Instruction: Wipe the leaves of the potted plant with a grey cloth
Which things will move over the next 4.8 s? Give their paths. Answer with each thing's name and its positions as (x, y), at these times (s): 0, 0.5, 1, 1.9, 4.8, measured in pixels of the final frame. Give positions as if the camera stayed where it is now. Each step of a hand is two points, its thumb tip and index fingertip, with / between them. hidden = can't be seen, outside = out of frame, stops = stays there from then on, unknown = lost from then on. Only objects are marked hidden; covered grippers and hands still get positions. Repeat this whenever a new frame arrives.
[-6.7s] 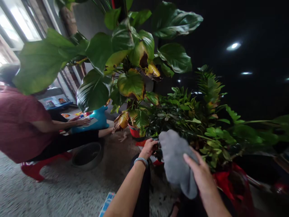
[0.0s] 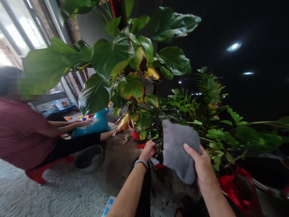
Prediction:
grey cloth: (180, 149) (186, 155) (179, 164) (173, 168) (177, 144)
right hand: (183, 145)/(184, 142) (190, 148)/(189, 146) (184, 154)/(181, 155) (177, 157)/(175, 158) (179, 144)/(178, 143)

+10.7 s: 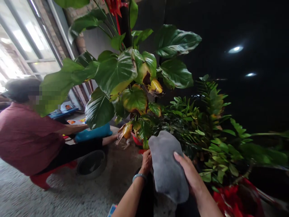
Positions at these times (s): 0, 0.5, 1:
grey cloth: (168, 165) (192, 153) (192, 160)
right hand: (173, 152)/(168, 152) (200, 145)/(198, 144) (199, 152)/(196, 151)

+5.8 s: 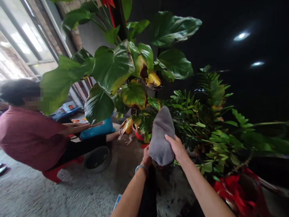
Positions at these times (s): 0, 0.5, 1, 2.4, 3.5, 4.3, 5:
grey cloth: (162, 137) (177, 134) (193, 133) (175, 175) (171, 136) (182, 150) (176, 134)
left hand: (157, 146)/(156, 148) (158, 145)/(156, 147) (159, 144)/(156, 146) (172, 172)/(169, 154) (171, 134)/(166, 127) (183, 145)/(179, 136) (176, 134)/(171, 130)
right hand: (164, 136)/(163, 135) (180, 131)/(178, 132) (197, 131)/(193, 131) (180, 158)/(176, 159) (173, 145)/(175, 151) (182, 152)/(182, 155) (183, 150)/(183, 153)

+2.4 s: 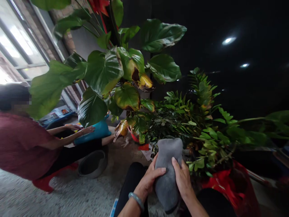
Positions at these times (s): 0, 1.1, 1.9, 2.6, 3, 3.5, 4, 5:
grey cloth: (168, 172) (162, 135) (173, 147) (168, 133) (166, 134) (170, 143) (174, 138) (168, 147)
left hand: (164, 170)/(163, 153) (162, 133)/(158, 127) (173, 142)/(170, 135) (167, 133)/(163, 129) (165, 130)/(162, 125) (170, 139)/(168, 132) (174, 136)/(173, 130) (167, 145)/(166, 140)
right hand: (172, 156)/(169, 157) (166, 144)/(168, 149) (175, 150)/(175, 153) stops

